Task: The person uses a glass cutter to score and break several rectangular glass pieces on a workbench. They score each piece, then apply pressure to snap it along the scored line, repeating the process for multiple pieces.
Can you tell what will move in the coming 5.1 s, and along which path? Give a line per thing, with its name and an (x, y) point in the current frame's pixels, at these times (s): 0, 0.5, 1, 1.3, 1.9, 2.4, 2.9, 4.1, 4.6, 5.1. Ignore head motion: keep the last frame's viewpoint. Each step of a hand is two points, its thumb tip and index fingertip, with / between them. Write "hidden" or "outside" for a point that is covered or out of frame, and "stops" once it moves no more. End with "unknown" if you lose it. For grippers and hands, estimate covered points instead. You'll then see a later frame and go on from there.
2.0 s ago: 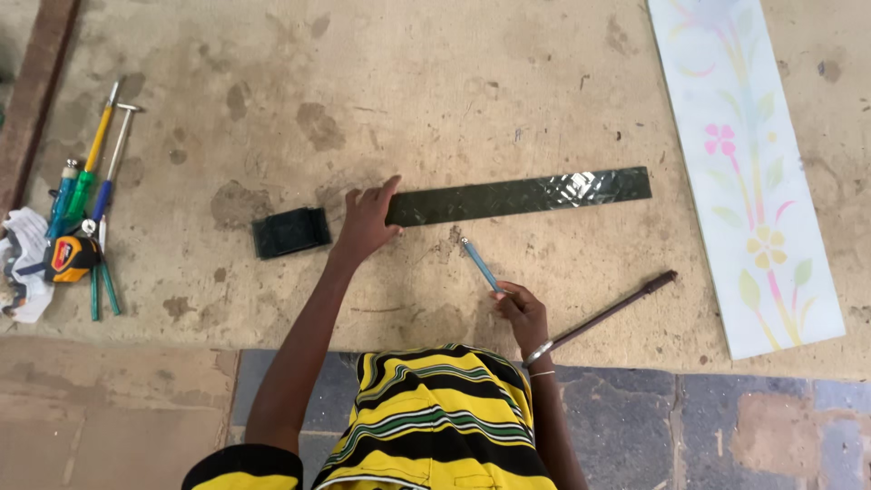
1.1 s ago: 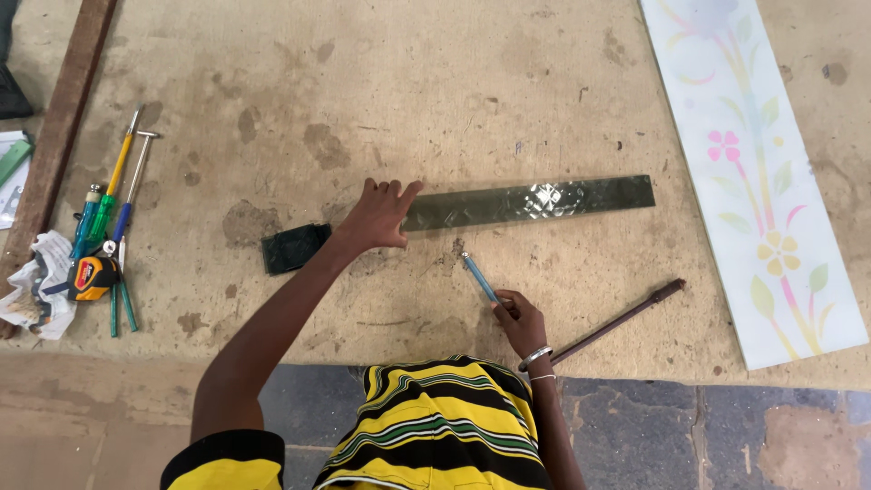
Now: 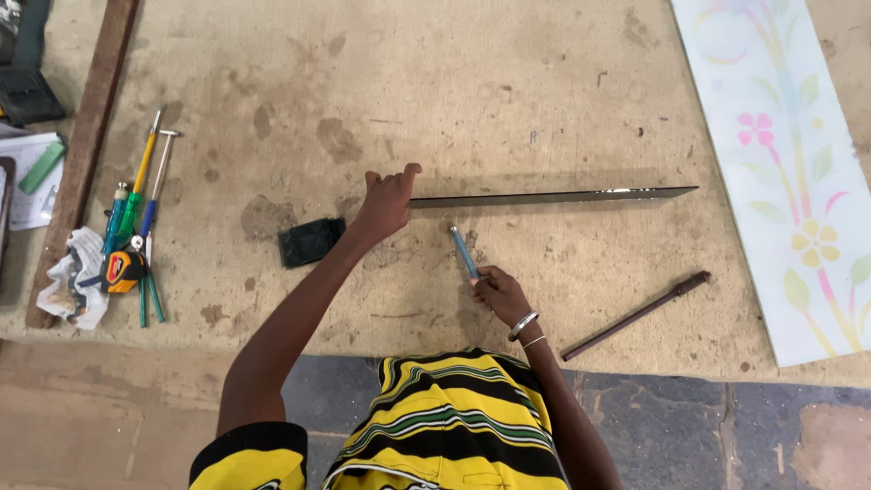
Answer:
blue-handled glass cutter: (465, 256) (474, 254) (531, 245) (539, 237) (533, 235) (526, 218) (523, 202) (523, 193) stops
long dark patterned glass strip: (544, 197) (531, 197) (528, 202) (527, 199) (526, 193) (522, 174) (518, 157) stops
left hand: (399, 200)/(419, 172) (412, 204)/(399, 172) (406, 210)/(389, 203) (401, 208)/(388, 204) (397, 203)/(376, 202) (392, 180)/(374, 181) (391, 157)/(372, 158) stops
right hand: (475, 282)/(474, 277) (491, 280)/(490, 270) (561, 268)/(554, 263) (557, 266)/(552, 256) (558, 261)/(545, 252) (555, 242)/(541, 235) (550, 227)/(539, 224) (549, 220)/(535, 216) stops

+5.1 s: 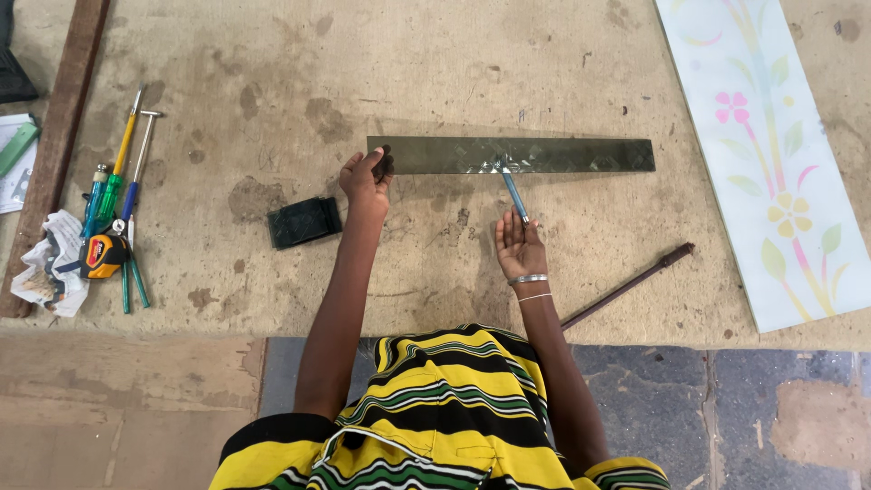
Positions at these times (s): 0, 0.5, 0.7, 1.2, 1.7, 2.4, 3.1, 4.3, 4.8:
blue-handled glass cutter: (514, 193) (515, 193) (508, 197) (508, 200) (507, 219) (469, 216) stops
long dark patterned glass strip: (510, 155) (512, 157) (512, 157) (576, 165) stops
shorter dark patterned glass piece: hidden hidden hidden (428, 158) (427, 164) (436, 173) (445, 168) stops
left hand: (378, 151)/(360, 153) (379, 152)/(360, 153) (379, 152)/(361, 153) (382, 145)/(361, 145) (378, 158)/(358, 162) (394, 180)/(371, 177) (395, 185)/(377, 181) (400, 186)/(384, 182) (400, 186)/(386, 180)
right hand: (537, 221)/(524, 216) (535, 222)/(526, 217) (531, 223)/(520, 218) (533, 230)/(521, 224) (536, 250)/(524, 246) (500, 240)/(486, 236) (499, 233)/(485, 227) stops

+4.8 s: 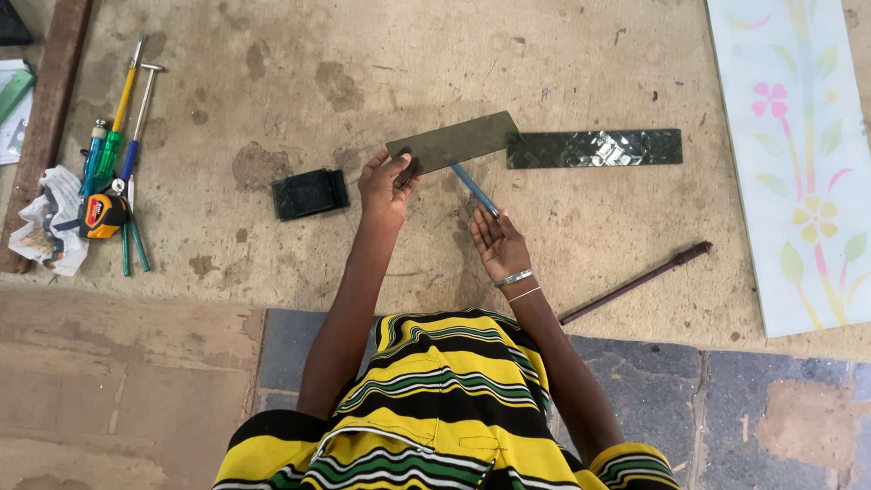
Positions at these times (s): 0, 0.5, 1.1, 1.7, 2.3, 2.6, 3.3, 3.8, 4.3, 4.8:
blue-handled glass cutter: (475, 189) (479, 186) (478, 184) (477, 187) (481, 187) (484, 181) (504, 201) (573, 248) (492, 212) (479, 211)
shorter dark patterned glass piece: (453, 143) (448, 145) (444, 141) (447, 142) (450, 149) (453, 159) (462, 161) (433, 204) (433, 215) (438, 216)
left hand: (405, 158)/(390, 151) (401, 158)/(388, 152) (400, 157)/(391, 150) (403, 159)/(394, 151) (405, 165)/(397, 158) (403, 177)/(390, 166) (396, 179)/(374, 162) (387, 234)/(369, 226) (398, 231)/(376, 232) (408, 231)/(382, 233)
right hand: (506, 212)/(491, 210) (511, 212)/(497, 207) (509, 212)/(497, 208) (509, 212)/(497, 208) (511, 211)/(499, 208) (517, 212)/(504, 205) (519, 217)/(508, 214) (542, 236)/(549, 227) (466, 206)/(450, 200) (450, 194)/(447, 183)

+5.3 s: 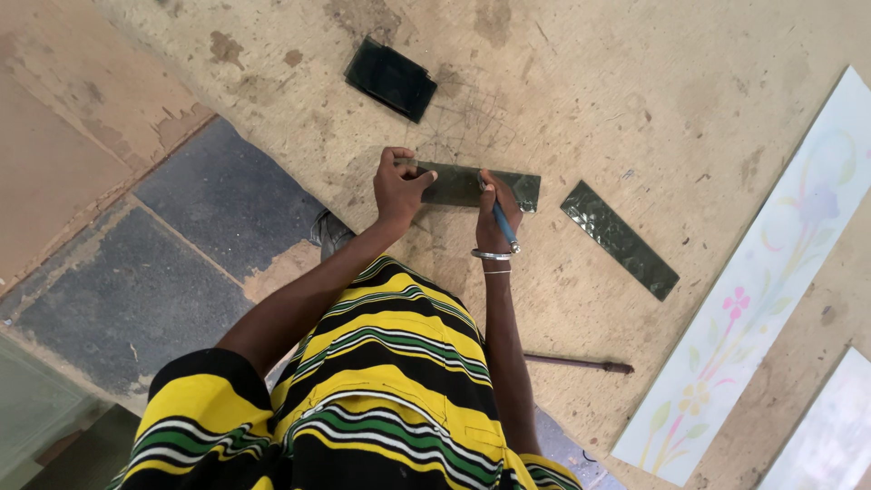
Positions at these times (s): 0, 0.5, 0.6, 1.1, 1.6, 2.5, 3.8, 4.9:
blue-handled glass cutter: (499, 216) (496, 218) (497, 217) (501, 218) (497, 218) (535, 285) (500, 226) (493, 224)
left hand: (434, 175)/(412, 157) (436, 177)/(418, 158) (435, 176)/(417, 158) (435, 175)/(418, 156) (437, 177)/(418, 157) (449, 175)/(428, 160) (439, 204)/(426, 158) (439, 212)/(436, 171)
right hand: (489, 185)/(485, 173) (488, 184)/(482, 176) (488, 183)/(482, 175) (491, 184)/(486, 173) (488, 181)/(482, 174) (527, 251)/(525, 237) (490, 201)/(485, 183) (487, 197)/(478, 184)

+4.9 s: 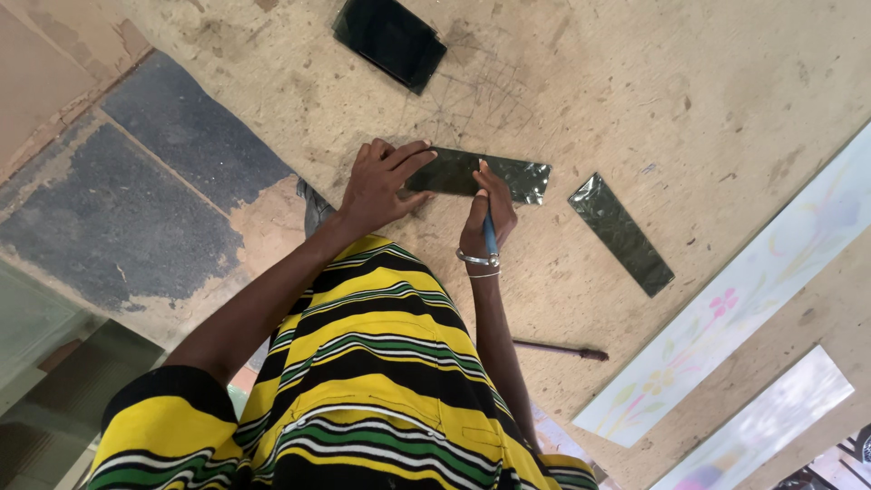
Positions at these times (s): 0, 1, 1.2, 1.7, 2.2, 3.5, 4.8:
blue-handled glass cutter: (487, 222) (481, 225) (480, 232) (478, 259) (480, 265) (498, 222) (473, 235)
shorter dark patterned glass piece: (478, 174) (474, 175) (474, 177) (469, 181) (487, 189) (519, 182) (527, 172)
left hand: (429, 198)/(432, 153) (427, 198)/(426, 155) (425, 198)/(424, 155) (427, 197)/(428, 147) (429, 190)/(453, 133) (461, 171)/(447, 136) (478, 182)/(505, 135)
right hand: (485, 191)/(477, 173) (480, 193)/(470, 176) (477, 200)/(468, 184) (474, 234)/(465, 218) (478, 256)/(476, 251) (512, 247)/(508, 233) (482, 276)/(479, 265)

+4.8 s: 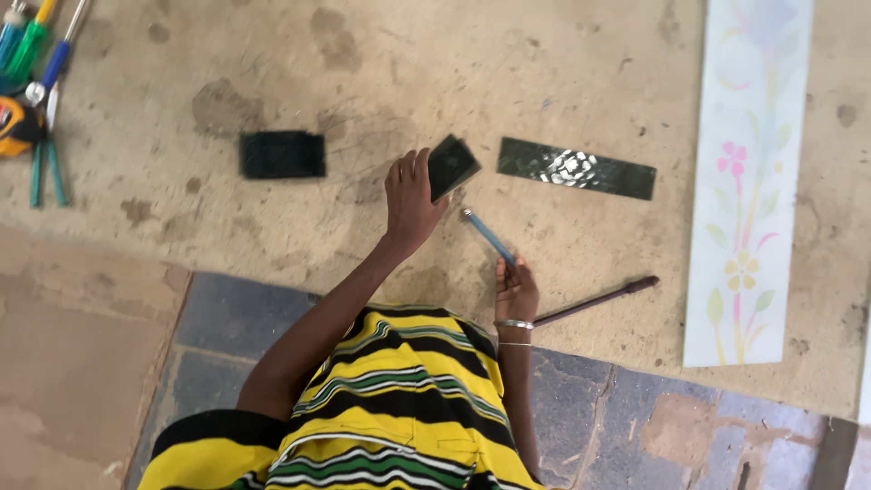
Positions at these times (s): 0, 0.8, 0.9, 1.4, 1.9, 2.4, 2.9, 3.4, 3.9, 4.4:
blue-handled glass cutter: (491, 240) (457, 220) (458, 221) (447, 219) (463, 233) (446, 264) (448, 263) (451, 266) (454, 265) (468, 271)
long dark patterned glass strip: (576, 169) (576, 169) (576, 169) (576, 169) (576, 169) (563, 163) (556, 184) (544, 198) (554, 200) (554, 199)
shorter dark patterned glass piece: (449, 166) (427, 146) (427, 145) (401, 160) (367, 180) stops
left hand: (444, 198)/(425, 153) (418, 172)/(400, 122) (424, 171)/(404, 121) (416, 173)/(385, 122) (467, 197)/(474, 137) (479, 173)/(497, 128) (468, 206)/(491, 153) (485, 213)/(467, 160) (486, 200)/(480, 188) (482, 207)/(480, 195)
right hand: (523, 267)/(517, 260) (491, 244)/(483, 239) (492, 243)/(483, 240) (481, 242)/(473, 238) (493, 257)/(484, 250) (487, 286)/(475, 277) (482, 284)/(474, 281) (488, 284)/(476, 278) (486, 287)/(477, 280) (500, 291)/(490, 282)

